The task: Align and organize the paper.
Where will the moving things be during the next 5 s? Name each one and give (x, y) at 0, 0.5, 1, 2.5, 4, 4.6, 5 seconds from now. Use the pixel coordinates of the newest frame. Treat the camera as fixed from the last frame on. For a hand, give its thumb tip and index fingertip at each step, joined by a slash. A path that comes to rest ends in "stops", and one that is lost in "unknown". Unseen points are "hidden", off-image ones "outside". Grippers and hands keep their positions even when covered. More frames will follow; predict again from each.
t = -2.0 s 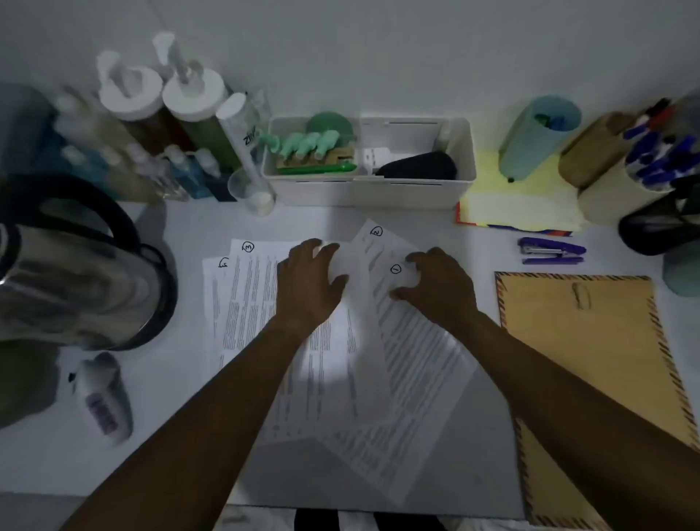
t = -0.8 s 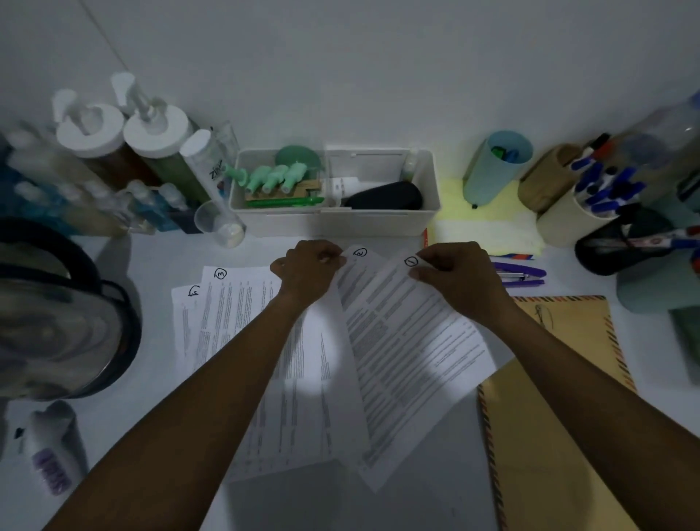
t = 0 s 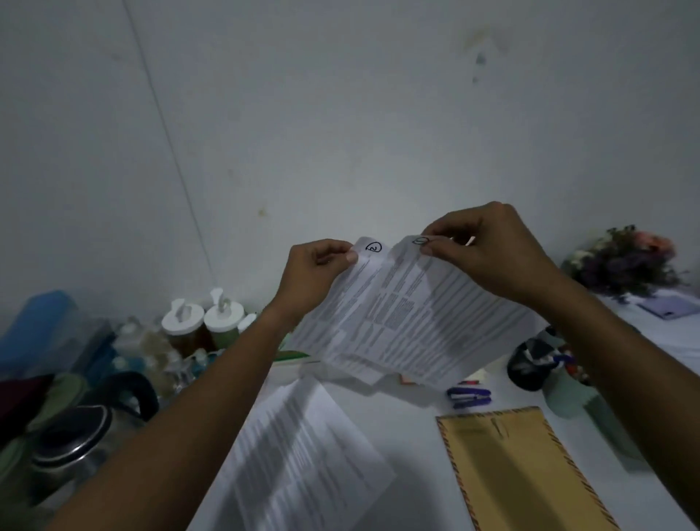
printed sheet marked 1: (443, 317) (358, 358) (330, 366) (299, 497) outside (282, 421) (294, 413)
printed sheet marked 2: (345, 317) (255, 356) (239, 362) hidden hidden hidden hidden
printed sheet marked 3: (306, 460) (306, 460) (306, 460) (306, 460) (314, 456) (365, 399) (380, 406)
left hand: (353, 256)/(356, 254) (357, 230)/(369, 228) (339, 255)/(347, 250) (284, 447)/(273, 440) (248, 455)/(247, 447) (295, 364)/(296, 355) (306, 340)/(304, 327)
right hand: (423, 243)/(419, 243) (391, 242)/(400, 231) (370, 254)/(367, 257) (305, 437)/(303, 439) (291, 399)/(288, 394) (339, 346)/(334, 347) (351, 335)/(338, 335)

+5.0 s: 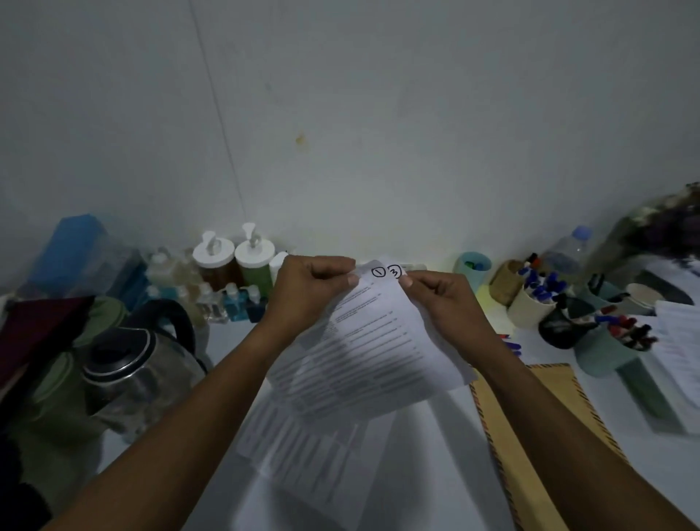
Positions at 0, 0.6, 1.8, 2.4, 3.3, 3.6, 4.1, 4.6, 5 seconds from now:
printed sheet marked 1: (352, 350) (371, 348) (361, 373) (376, 417) (333, 479) (323, 469) (321, 447) (330, 431) (330, 435)
printed sheet marked 3: (432, 350) (464, 362) hidden hidden hidden hidden hidden hidden hidden
printed sheet marked 4: (312, 454) (312, 454) (312, 454) (312, 454) (312, 454) (354, 372) (358, 365) (382, 379) hidden
left hand: (356, 278)/(354, 265) (373, 276)/(369, 264) (369, 289)/(365, 275) (367, 320)/(369, 325) (333, 392)/(331, 386) (312, 386)/(312, 380) (315, 370)/(312, 363) (325, 360)/(321, 351) (325, 361)/(321, 354)
right hand: (405, 277)/(391, 276) (415, 286)/(405, 275) (409, 291)/(394, 304) (407, 327)/(402, 350) (364, 381)/(364, 385) (350, 362)/(357, 345) (355, 354)/(355, 352) (367, 364)/(357, 363) (363, 370)/(357, 365)

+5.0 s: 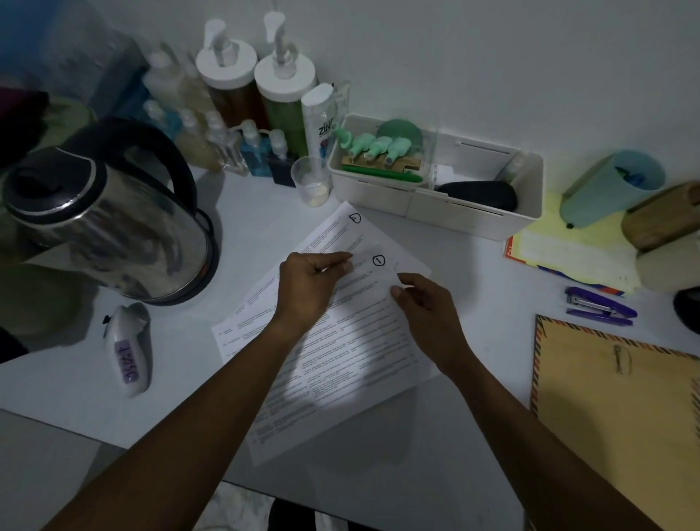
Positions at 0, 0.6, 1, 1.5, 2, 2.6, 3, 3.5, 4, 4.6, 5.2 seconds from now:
printed sheet marked 1: (334, 353) (333, 357) (322, 365) (300, 357) (302, 355) (327, 337) (339, 339) (337, 341) (329, 342) (336, 346) (357, 357)
printed sheet marked 5: (337, 237) (337, 237) (337, 237) (346, 261) (363, 275) (403, 301) (420, 313) hidden hidden hidden hidden
left hand: (349, 264)/(347, 253) (344, 266)/(339, 254) (334, 274)/(333, 264) (309, 269)/(309, 259) (320, 269)/(319, 259) (342, 257)/(342, 246) (356, 257)/(354, 247) (356, 255)/(354, 248) (354, 254)/(351, 243) (367, 262)/(365, 253) (398, 264)/(401, 253)
right hand: (398, 288)/(392, 279) (393, 286)/(382, 283) (385, 279)/(377, 292) (364, 257)/(381, 243) (373, 278)/(391, 262) (399, 270)/(385, 267) (411, 273)/(392, 269) (404, 275)/(386, 276) (402, 276)/(384, 283) (409, 278)/(392, 288) (443, 287)/(423, 291)

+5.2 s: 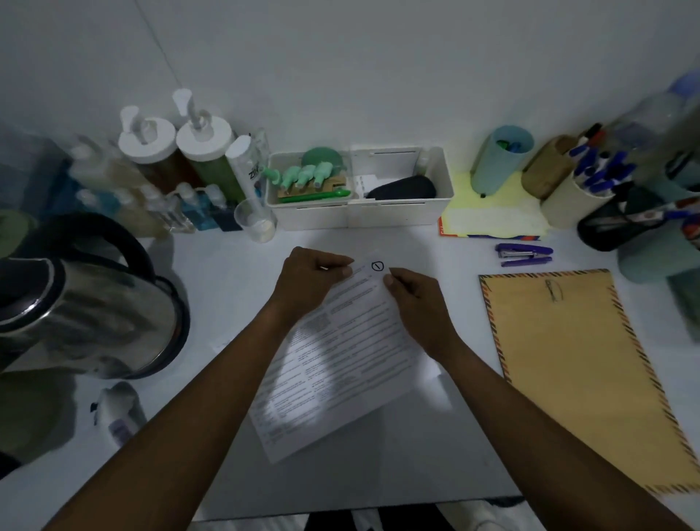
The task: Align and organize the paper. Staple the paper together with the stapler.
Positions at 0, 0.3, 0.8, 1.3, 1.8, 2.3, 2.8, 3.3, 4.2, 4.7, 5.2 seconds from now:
printed sheet marked 1: (339, 358) (330, 359) (356, 376) (401, 380) (388, 360) (398, 337) (401, 338) (368, 350) (339, 356) stops
small purple stapler: (524, 255) (524, 255) (524, 255) (524, 255) (524, 255) (517, 255) (513, 247) (481, 297) (429, 300) (421, 300) (422, 297)
left hand: (349, 269)/(348, 258) (358, 274)/(361, 263) (410, 282)/(409, 276) (445, 280)/(446, 287) (434, 279)/(432, 276) (442, 279)/(439, 276) (443, 283)/(444, 281) (412, 296)/(415, 293) (391, 296)/(393, 294) (383, 293)/(384, 289) (386, 292)/(387, 287)
right hand: (390, 275)/(377, 284) (398, 283)/(390, 296) (445, 306)/(447, 331) (484, 300)/(466, 303) (462, 301)/(451, 315) (519, 271)/(517, 239) (503, 262)/(507, 242) (467, 308)/(460, 291) (420, 297)/(414, 300) (410, 307)/(408, 298) (412, 297)/(410, 300)

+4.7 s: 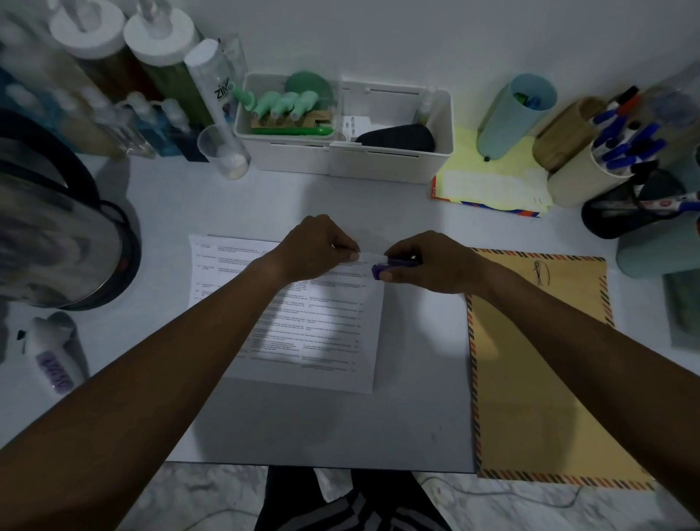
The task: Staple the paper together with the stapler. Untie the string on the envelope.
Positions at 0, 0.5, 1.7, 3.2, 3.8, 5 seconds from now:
printed sheet marked 1: (290, 313) (292, 313) (302, 303) stops
small purple stapler: (396, 266) (397, 262) (495, 228) (505, 229) stops
brown string-tie envelope: (556, 363) (556, 363) (556, 363) (555, 366) (537, 377) (531, 378)
left hand: (355, 252)/(358, 248) (358, 252)/(361, 247) (368, 245)/(373, 250) (478, 259)/(476, 249) (511, 273)/(513, 261) (510, 280)/(510, 252)
right hand: (381, 272)/(382, 261) (386, 260)/(384, 264) (488, 245)/(489, 216) (558, 271)/(554, 265) (552, 276)/(542, 273) (556, 280)/(544, 277)

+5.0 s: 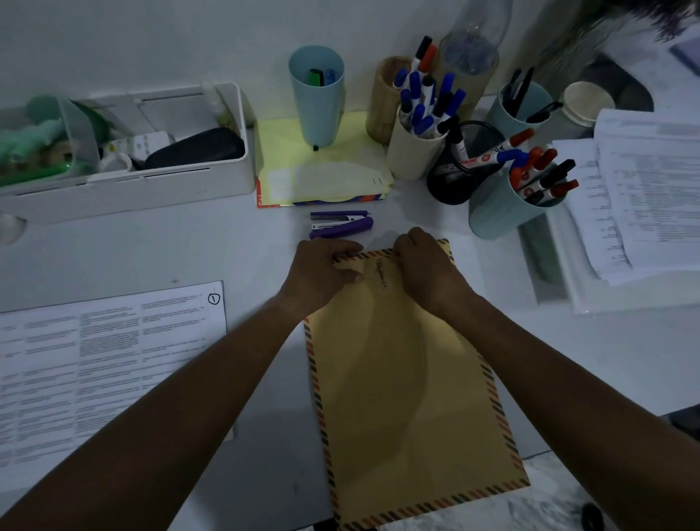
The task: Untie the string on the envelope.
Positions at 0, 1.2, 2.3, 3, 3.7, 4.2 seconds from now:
left hand: (361, 278)/(356, 246) (349, 264)/(352, 246) stops
right hand: (412, 263)/(401, 262) (381, 242)/(379, 244) (393, 298)/(396, 294) (390, 253)/(383, 251) (367, 218)/(369, 219) (428, 264)/(425, 275)

